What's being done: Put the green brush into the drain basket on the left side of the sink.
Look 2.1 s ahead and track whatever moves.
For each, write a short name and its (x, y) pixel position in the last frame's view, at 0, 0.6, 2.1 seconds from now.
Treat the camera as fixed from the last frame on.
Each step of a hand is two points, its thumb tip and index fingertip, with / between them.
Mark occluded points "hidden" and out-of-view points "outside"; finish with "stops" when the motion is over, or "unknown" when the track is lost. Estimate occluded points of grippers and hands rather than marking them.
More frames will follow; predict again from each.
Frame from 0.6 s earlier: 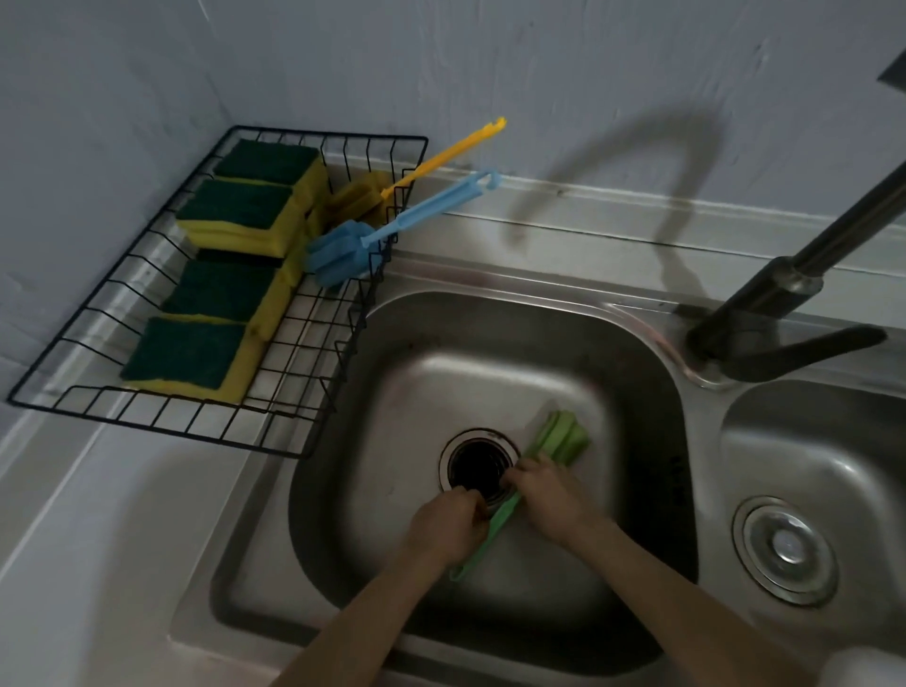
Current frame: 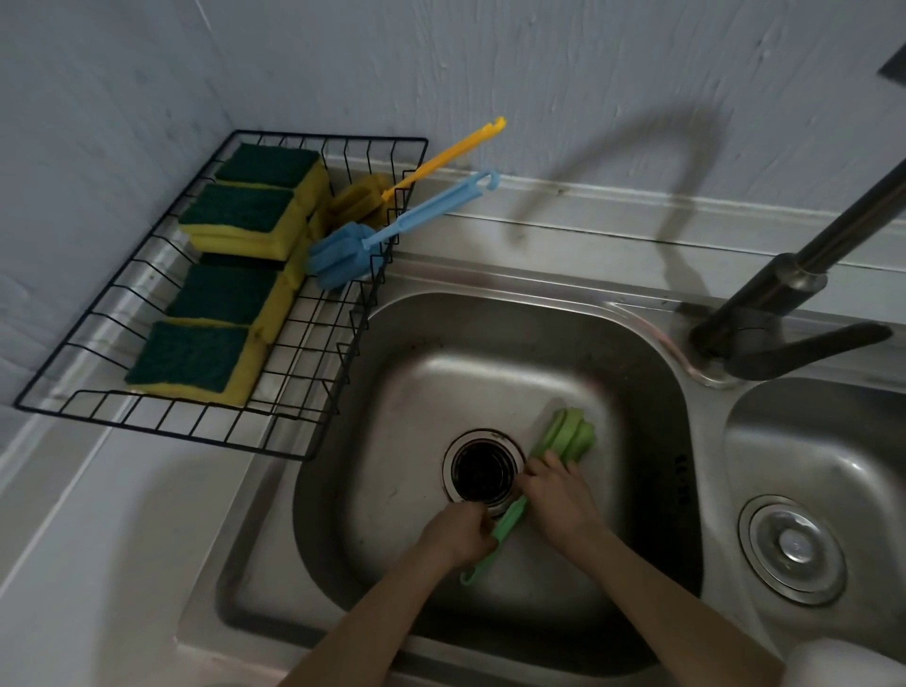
green sponge brush: (531, 486) (553, 416) (358, 266)
left hand: (490, 532)/(482, 522) (479, 415)/(490, 410) (326, 320)/(319, 262)
right hand: (528, 484)/(517, 472) (547, 414)/(536, 401) (407, 192)/(387, 200)

